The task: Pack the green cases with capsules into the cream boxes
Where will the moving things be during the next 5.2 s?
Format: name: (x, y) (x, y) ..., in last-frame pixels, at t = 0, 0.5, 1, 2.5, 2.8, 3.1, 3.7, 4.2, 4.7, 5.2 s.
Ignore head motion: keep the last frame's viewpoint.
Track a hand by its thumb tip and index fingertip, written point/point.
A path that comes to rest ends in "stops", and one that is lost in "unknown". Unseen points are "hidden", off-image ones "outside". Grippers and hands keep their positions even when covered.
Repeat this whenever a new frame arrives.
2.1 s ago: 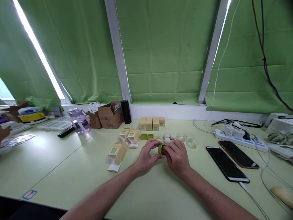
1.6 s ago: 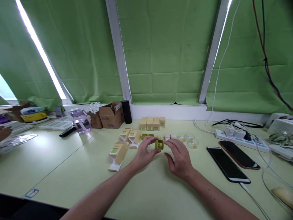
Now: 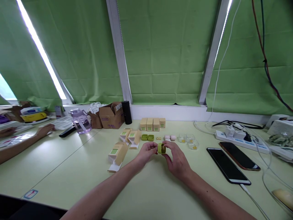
left hand: (161, 148)/(160, 150) (161, 148)/(159, 149) (161, 148)/(159, 149) (158, 145)/(156, 147) (157, 148)/(157, 140) (160, 153)/(162, 142) (160, 152)/(163, 143) (160, 152)/(162, 143) stops

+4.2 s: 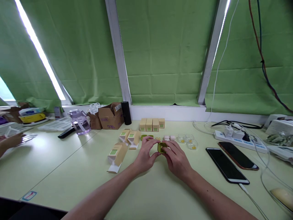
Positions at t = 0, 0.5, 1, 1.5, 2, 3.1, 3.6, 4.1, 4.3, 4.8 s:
green case cap with gold ring: (162, 148) (161, 147) (164, 145) (163, 150) (159, 143) (153, 139) (153, 139) (154, 140) (155, 140) (159, 143)
left hand: (160, 152)/(162, 143) (159, 152)/(161, 143) (157, 151)/(160, 141) (158, 153)/(165, 145) (159, 149)/(158, 140) (153, 142)/(152, 134) (153, 142)/(152, 134) (154, 143)/(153, 135) (155, 144)/(154, 135) (158, 148)/(159, 139)
right hand: (166, 152)/(160, 148) (166, 152)/(159, 149) (166, 148)/(166, 144) (166, 145)/(164, 150) (167, 146)/(166, 147) (166, 138)/(166, 137) (168, 143)/(166, 141) (165, 147)/(165, 142) (166, 146)/(165, 141) (166, 143)/(163, 144)

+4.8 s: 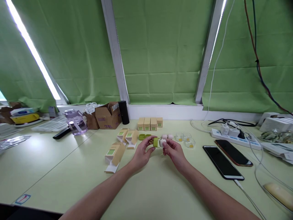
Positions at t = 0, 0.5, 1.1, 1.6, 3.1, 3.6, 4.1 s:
white capsule: (162, 143) (162, 144) (163, 145) (162, 145) (158, 149) stops
left hand: (155, 147)/(156, 138) (156, 150)/(158, 139) (157, 150)/(159, 140) (157, 150)/(158, 137) (158, 149)/(160, 139) (159, 147)/(160, 139) (162, 150)/(161, 140)
right hand: (163, 142)/(161, 143) (161, 143)/(160, 146) (161, 143)/(160, 139) (160, 144)/(159, 142) (160, 152)/(156, 145) (160, 151)/(156, 145) (162, 151)/(155, 145)

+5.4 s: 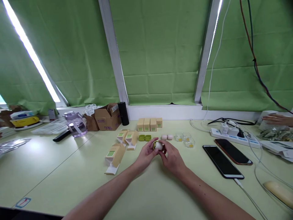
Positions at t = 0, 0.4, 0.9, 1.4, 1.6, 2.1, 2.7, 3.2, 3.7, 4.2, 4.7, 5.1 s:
green case cap with gold ring: (156, 145) (159, 144) (158, 148) (155, 143) (153, 142) (150, 139) (146, 136) (150, 133) (151, 137) (154, 140) (154, 141) (155, 142)
white capsule: (159, 146) (162, 141) hidden hidden hidden hidden (150, 137) (153, 133) (155, 138) (157, 141) (158, 142) (159, 145)
clear case shell with yellow label: (190, 143) (190, 143) (190, 143) (187, 142) (191, 145) (161, 151) (164, 143) (165, 142) (163, 142) (162, 144) (160, 145) (159, 145)
left hand: (159, 149)/(159, 139) (153, 146)/(154, 137) (154, 150)/(161, 142) (154, 147)/(155, 137) (153, 145)/(154, 136) (151, 143)/(149, 134) (148, 137)/(146, 133) (151, 131)/(152, 134) (152, 136)/(154, 138) (155, 139)/(156, 141) (156, 139)/(157, 141) (158, 141)/(157, 142)
right hand: (161, 150)/(158, 142) (162, 141)/(161, 142) (162, 141)/(160, 148) (187, 141)/(183, 139) (198, 145)/(194, 144) (168, 154)/(162, 151) (167, 137)/(161, 138) (166, 140)/(164, 138) (162, 141)/(164, 138) (168, 138)/(164, 138) (169, 138)/(163, 138) (164, 142)/(162, 139)

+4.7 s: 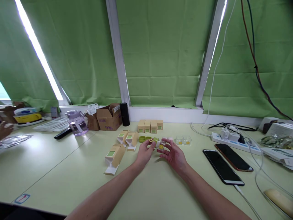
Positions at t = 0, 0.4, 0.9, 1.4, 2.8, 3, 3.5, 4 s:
green case cap with gold ring: (155, 142) (156, 143) (157, 145) (157, 146) (162, 143) (161, 143) (164, 140) (166, 139)
clear case shell with yellow label: (161, 147) (160, 147) (158, 150) (158, 150) (162, 145) (162, 145) (166, 143) (167, 143)
left hand: (157, 141)/(157, 143) (159, 143)/(158, 144) (159, 144)/(159, 143) (160, 145)/(160, 143) (162, 149)/(159, 139) (161, 149)/(159, 140) (162, 150)/(158, 138) (160, 147)/(158, 141)
right hand: (170, 140)/(164, 140) (164, 144)/(162, 141) (159, 151)/(160, 143) (158, 152)/(159, 144) (163, 144)/(163, 139) (163, 144)/(163, 139) (169, 141)/(166, 140) (172, 139)/(168, 140)

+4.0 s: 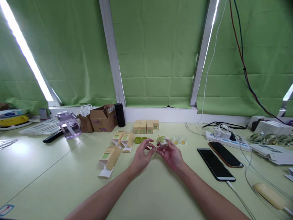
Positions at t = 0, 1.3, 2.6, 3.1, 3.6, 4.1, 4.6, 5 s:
green case cap with gold ring: (161, 140) (154, 147) (155, 152) (155, 152) (155, 152) (155, 152) hidden hidden
clear case shell with yellow label: (162, 144) (154, 151) (154, 157) stops
cream box with green label: (110, 159) (110, 159) (110, 159) (114, 156) (158, 134) (161, 140) (154, 143) (151, 146)
left hand: (155, 148)/(153, 141) (154, 154)/(153, 142) (117, 148)/(111, 138) (112, 160)/(113, 148) (156, 143)/(159, 133) (150, 146)/(151, 131) (147, 148)/(151, 141) (152, 151)/(150, 138)
right hand: (167, 139)/(164, 140) (163, 146)/(165, 138) (166, 143)/(167, 138) (166, 142)/(168, 138) (157, 146)/(159, 139) (162, 146)/(165, 135) (164, 148)/(165, 136) (166, 145)/(167, 136)

